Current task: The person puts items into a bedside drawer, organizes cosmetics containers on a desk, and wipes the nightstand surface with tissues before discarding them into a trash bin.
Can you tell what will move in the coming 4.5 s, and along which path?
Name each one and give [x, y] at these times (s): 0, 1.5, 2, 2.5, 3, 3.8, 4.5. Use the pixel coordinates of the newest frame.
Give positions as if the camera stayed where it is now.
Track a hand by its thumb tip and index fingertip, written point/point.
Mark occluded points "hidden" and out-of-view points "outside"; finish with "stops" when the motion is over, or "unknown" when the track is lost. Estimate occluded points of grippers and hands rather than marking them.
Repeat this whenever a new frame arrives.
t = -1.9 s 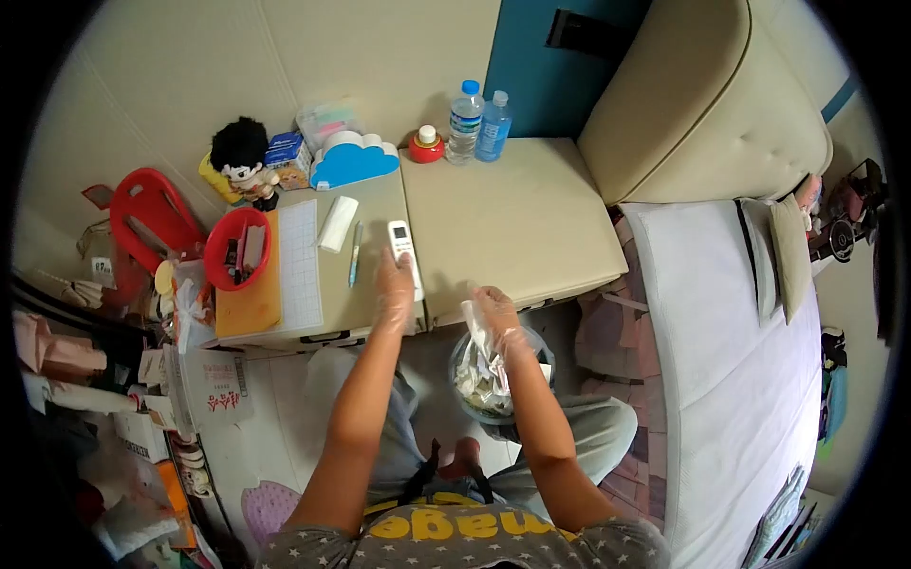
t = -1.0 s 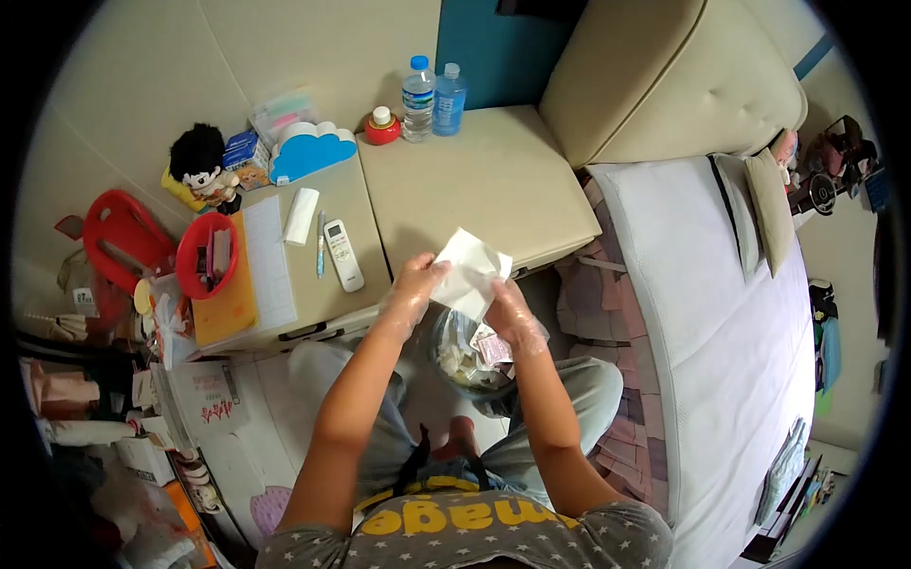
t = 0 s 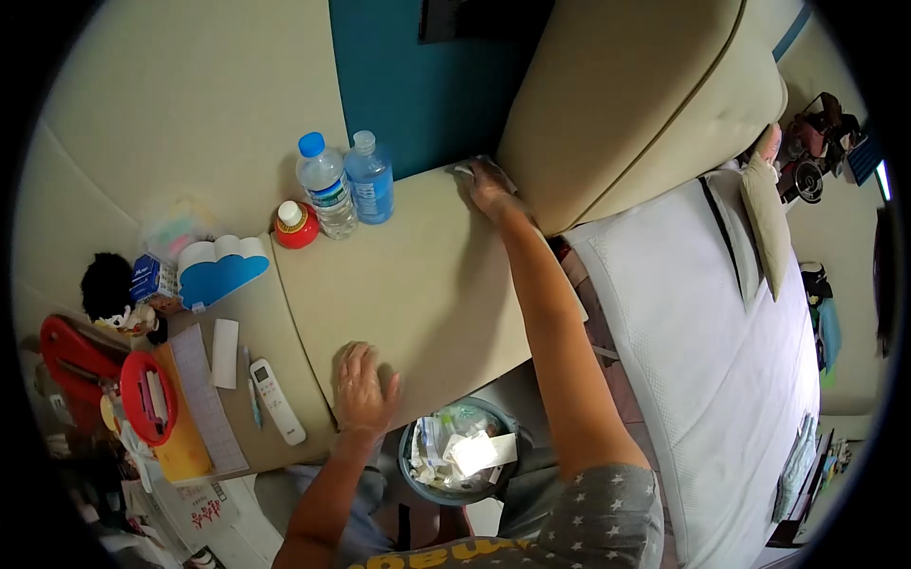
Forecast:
white tissue sheet: [473, 171] [540, 267] [466, 336] [451, 449] [400, 300] [375, 258] [447, 457]
left hand: [396, 374]/[374, 353] [391, 377]/[372, 356] [407, 466]/[406, 462] [404, 484]/[396, 495] [381, 490]/[381, 496] [317, 439]/[348, 441] [297, 414]/[324, 410]
right hand: [469, 170]/[471, 159] [522, 292]/[515, 272] [446, 373]/[438, 343] [454, 476]/[439, 460] [435, 304]/[431, 271] [353, 282]/[351, 262] [453, 462]/[438, 458]

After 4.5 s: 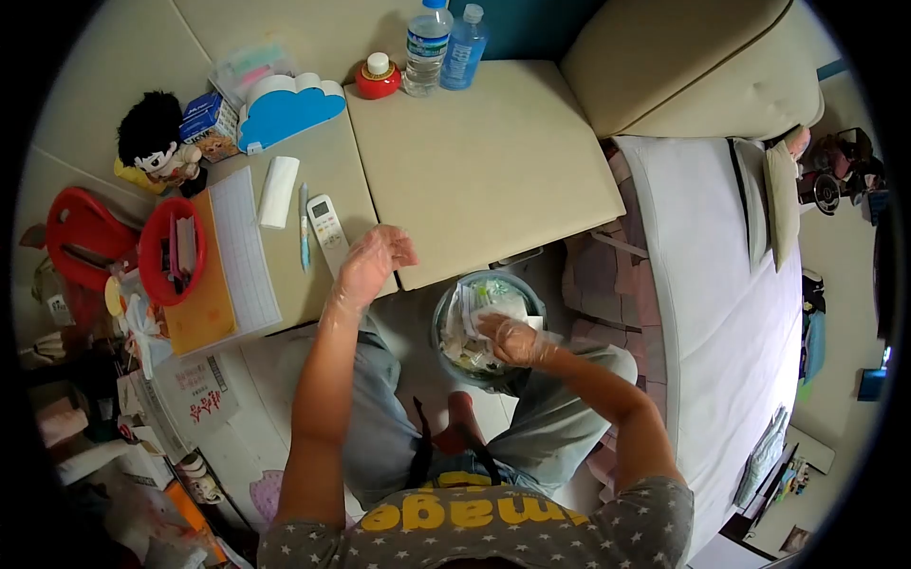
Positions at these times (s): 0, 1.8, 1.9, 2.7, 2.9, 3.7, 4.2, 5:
white remote control: [330, 236] [330, 236] [330, 236] [369, 214] [467, 187] [493, 183] stops
white tissue sheet: [492, 317] [474, 305] [483, 330] [510, 317] [515, 319] [471, 318] [485, 331] [570, 317]
white tissue pack: [278, 192] [278, 192] [278, 192] [278, 192] [278, 192] [267, 179] [318, 197] [555, 179]
light blue pen: [303, 228] [303, 228] [303, 228] [303, 228] [303, 228] [303, 228] [394, 193] [542, 154]
left hand: [372, 235]/[400, 235] [360, 246]/[390, 240] [388, 256]/[413, 253] [389, 251]/[361, 216] [473, 215]/[456, 177] [275, 208]/[249, 195] [323, 229]/[303, 220] [566, 209]/[555, 174]
right hand: [496, 325]/[485, 316] [480, 314]/[473, 291] [493, 328]/[483, 313] [555, 307]/[529, 301] [557, 309]/[536, 302] [503, 311]/[489, 309] [523, 317]/[503, 318] [607, 317]/[590, 309]

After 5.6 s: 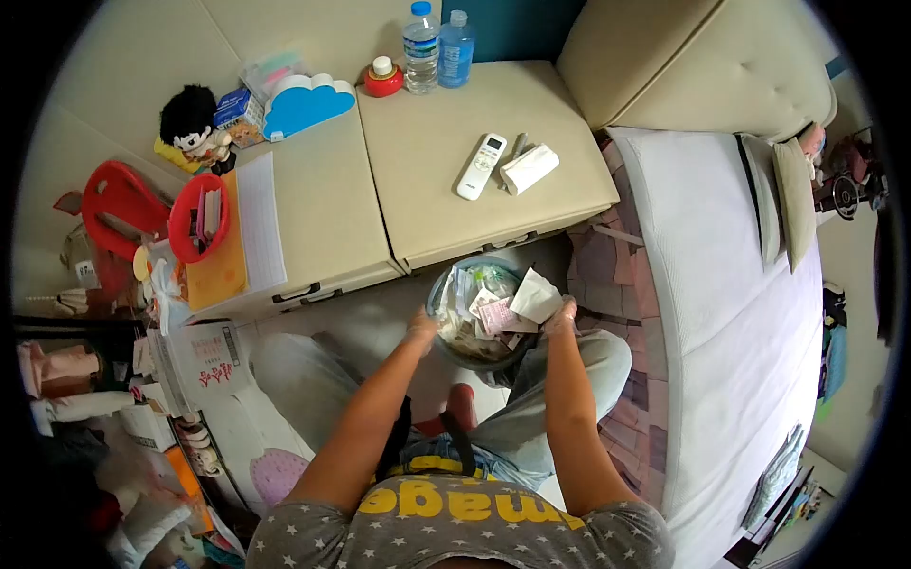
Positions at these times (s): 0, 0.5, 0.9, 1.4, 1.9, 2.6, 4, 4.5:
white tissue sheet: [535, 297] [463, 303] [448, 311] [409, 118] [354, 128] [350, 124] [355, 301] [342, 133]
blue-grey trash bin: [483, 310] [410, 332] [390, 333] stops
left hand: [442, 318]/[421, 304] [365, 341]/[354, 334] [339, 340]/[332, 342] [269, 255]/[282, 256] [243, 252]/[255, 250] [239, 253]/[254, 250] unknown
right hand: [567, 296]/[554, 293] [491, 290]/[474, 291] [470, 295]/[454, 297] [433, 138]/[435, 129] [318, 135]/[324, 128] [334, 141]/[343, 123] [361, 307]/[346, 292] [337, 137]/[342, 131]

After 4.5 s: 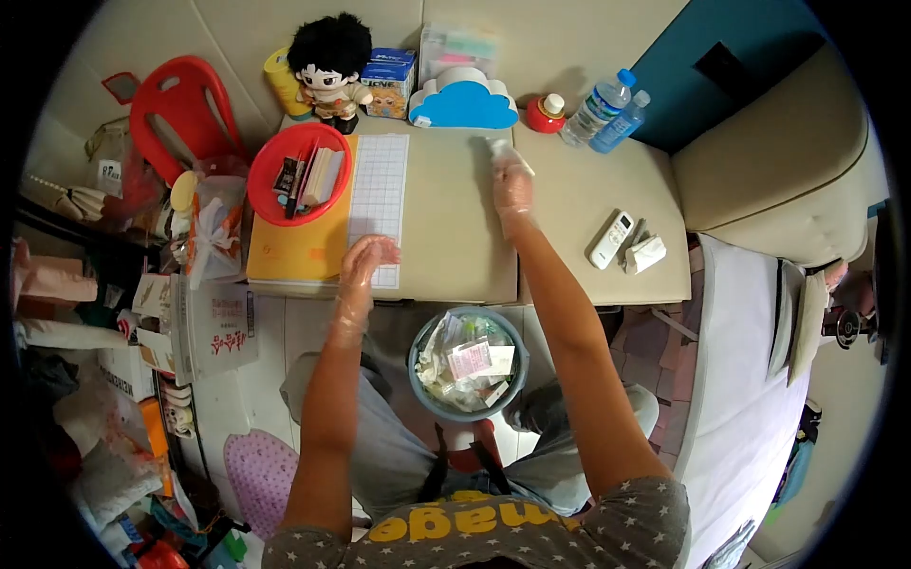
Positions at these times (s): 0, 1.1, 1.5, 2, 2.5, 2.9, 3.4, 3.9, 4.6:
white tissue sheet: [508, 156] [544, 161] [467, 212] [471, 363] [492, 208] [471, 364] [483, 157] [442, 223] [462, 366]
left hand: [376, 243]/[390, 242] [382, 247]/[394, 245] [386, 245]/[399, 242] [385, 246]/[400, 246] [386, 247]/[399, 245] [384, 249]/[398, 247] [377, 247]/[392, 246] [380, 246]/[396, 246] [392, 253]/[405, 252]
right hand: [504, 160]/[505, 153] [551, 177]/[548, 164] [460, 230]/[454, 213] [490, 370]/[480, 357] [478, 229]/[475, 208] [480, 379]/[473, 362] [480, 178]/[483, 153] [441, 251]/[427, 235] [485, 372]/[476, 353]

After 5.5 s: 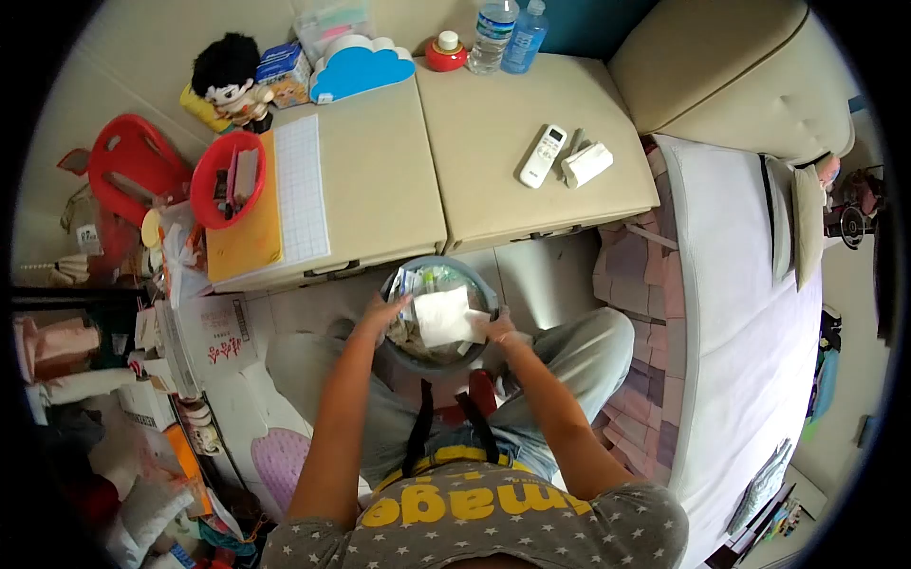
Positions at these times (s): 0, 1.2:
blue-grey trash bin: [440, 313] [595, 351]
left hand: [412, 296]/[375, 292] [590, 292]/[502, 259]
right hand: [468, 321]/[494, 304] [633, 382]/[659, 374]

